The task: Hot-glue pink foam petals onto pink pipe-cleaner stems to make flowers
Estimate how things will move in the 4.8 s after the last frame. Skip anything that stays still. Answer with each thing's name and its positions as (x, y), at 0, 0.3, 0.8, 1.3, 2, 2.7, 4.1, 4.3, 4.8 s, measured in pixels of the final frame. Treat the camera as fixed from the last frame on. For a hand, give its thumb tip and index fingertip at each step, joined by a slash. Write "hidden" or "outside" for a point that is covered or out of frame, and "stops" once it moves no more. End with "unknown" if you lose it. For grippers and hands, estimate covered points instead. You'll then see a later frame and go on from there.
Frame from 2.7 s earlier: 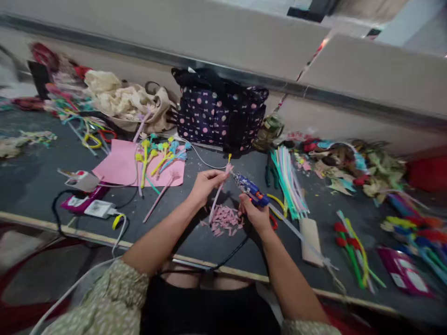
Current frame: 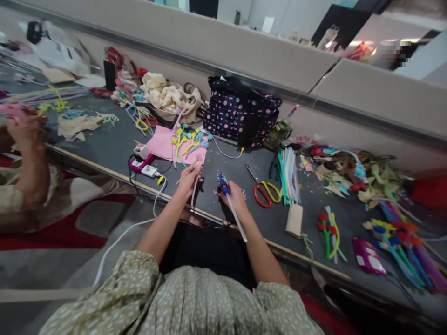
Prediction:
blue hot glue gun: (224, 184) (216, 189) (243, 179) (254, 174) (250, 174) (248, 175) (261, 181) (262, 184) (260, 184)
pink pipe-cleaner flower stem: (196, 185) (194, 196) (199, 194) (210, 193) (212, 197) (210, 199) (218, 188) stops
left hand: (203, 166)/(201, 169) (201, 181)/(201, 182) (209, 181)/(209, 181) (225, 181)/(223, 184) (229, 187)/(225, 189) (228, 189)/(226, 190) (228, 187)/(228, 187) (229, 188)/(229, 187) (224, 181)/(223, 182)
right hand: (222, 193)/(224, 190) (221, 194)/(220, 190) (233, 185)/(234, 184) (240, 179)/(241, 179) (235, 179)/(238, 180) (233, 181)/(236, 181) (244, 183)/(247, 183) (244, 186)/(247, 187) (245, 187)/(248, 188)

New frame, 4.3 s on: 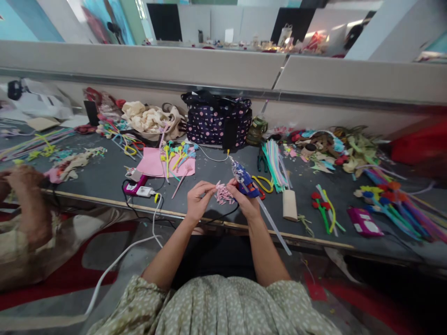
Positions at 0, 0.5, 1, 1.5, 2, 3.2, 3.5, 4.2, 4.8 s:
blue hot glue gun: (244, 180) (244, 180) (248, 184) (244, 185) (241, 193) (234, 203) (234, 203) (232, 204) (237, 201)
pink pipe-cleaner flower stem: (209, 192) (209, 193) (207, 201) (207, 201) (208, 201) (213, 200) (213, 200) (213, 200) (208, 199)
right hand: (228, 185)/(233, 185) (230, 186)/(234, 186) (238, 188)/(242, 190) (237, 191)/(239, 190) (232, 194)/(229, 198) (222, 205)/(224, 208) (222, 206)/(225, 208) (221, 207)/(225, 211) (228, 203)/(231, 198)

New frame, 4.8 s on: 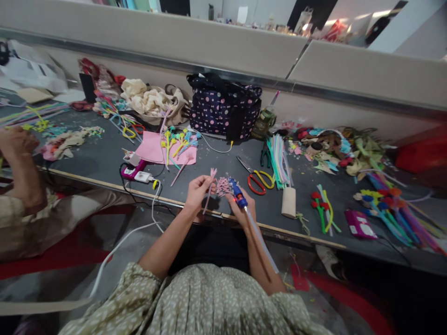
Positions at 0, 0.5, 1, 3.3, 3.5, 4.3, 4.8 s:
blue hot glue gun: (238, 195) (243, 175) (243, 174) hidden (250, 173) (244, 179) (248, 181)
pink pipe-cleaner flower stem: (209, 190) (202, 192) (202, 192) (205, 193) (206, 192) (216, 197) (215, 195)
left hand: (213, 178)/(213, 182) (207, 179)/(208, 181) (207, 180)/(208, 182) (211, 182)/(211, 183) (212, 181)/(212, 183) (221, 185)/(223, 185) (218, 182)/(219, 183)
right hand: (229, 196)/(231, 191) (236, 184)/(239, 182) (238, 181)/(240, 179) unknown

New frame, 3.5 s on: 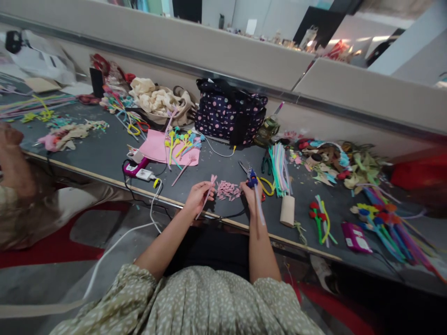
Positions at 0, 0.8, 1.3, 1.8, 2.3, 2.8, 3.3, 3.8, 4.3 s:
pink pipe-cleaner flower stem: (207, 195) (217, 200) (216, 198) (215, 206) (216, 211) stops
left hand: (214, 183)/(214, 185) (223, 188)/(225, 188) (220, 186)/(221, 186) (222, 192)/(225, 194) (228, 200)/(228, 203) stops
right hand: (242, 182)/(245, 182) (230, 187)/(233, 186) (235, 191)/(239, 189) (240, 189)/(243, 188) (238, 191)/(241, 190) stops

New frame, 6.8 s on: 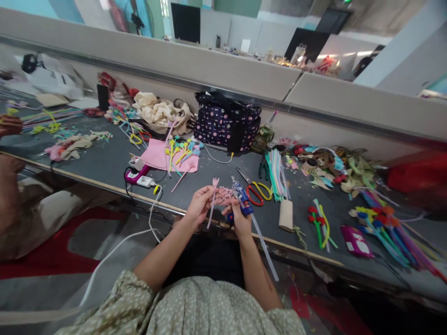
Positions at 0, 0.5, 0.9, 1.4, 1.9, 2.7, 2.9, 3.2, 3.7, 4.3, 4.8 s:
blue hot glue gun: (242, 198) (233, 209) (233, 209) (233, 209) (233, 210) (234, 212) (248, 204) (244, 198) (244, 196) (243, 185) (237, 188)
pink pipe-cleaner flower stem: (213, 201) (212, 200) (212, 201) (212, 201) (213, 201) (210, 199) (210, 200) (212, 204) (214, 204) (209, 210) (210, 211)
left hand: (217, 190)/(216, 192) (217, 189)/(216, 192) (217, 190)/(217, 193) (218, 190)/(217, 194) (218, 190)/(217, 193) (215, 188)/(214, 191) (213, 186)/(211, 190) (214, 191)/(215, 192) (217, 193)/(216, 194) (219, 203)/(217, 208) (222, 205)/(220, 209)
right hand: (233, 199)/(227, 206) (223, 211)/(222, 216) (221, 211)/(221, 215) (220, 213)/(220, 212) (219, 213)/(220, 207) (220, 215)/(224, 213) (231, 206)/(235, 208) (228, 199)/(228, 199) (227, 198)/(231, 200) (231, 196)/(234, 194) (228, 201)/(231, 196)

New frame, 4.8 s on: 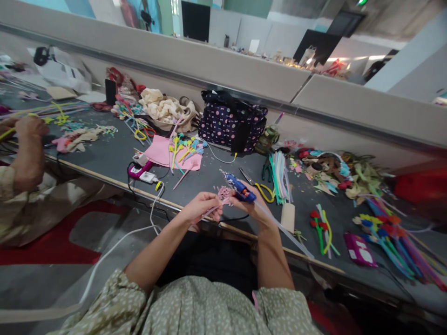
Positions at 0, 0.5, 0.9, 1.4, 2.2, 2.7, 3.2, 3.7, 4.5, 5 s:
blue hot glue gun: (240, 188) (240, 188) (240, 187) (258, 186) (250, 200) (234, 203) (242, 186) (247, 174) (245, 165) (246, 167)
pink pipe-cleaner flower stem: (212, 209) (212, 209) (212, 209) (209, 197) (203, 198) (187, 198) (191, 187) (211, 176) (222, 168) (225, 170)
left hand: (223, 204)/(221, 208) (224, 203)/(221, 207) (224, 202)/(221, 207) (216, 188)/(217, 192) (213, 197)/(211, 192) (195, 198)/(194, 193) (194, 175)/(196, 173) (214, 165)/(214, 163) (226, 168)/(225, 167) (228, 171)/(227, 169)
right hand: (231, 200)/(233, 195) (232, 199)/(234, 196) (231, 198)/(233, 196) (241, 190)/(247, 192) (230, 203)/(237, 205) (213, 204)/(221, 205) unknown

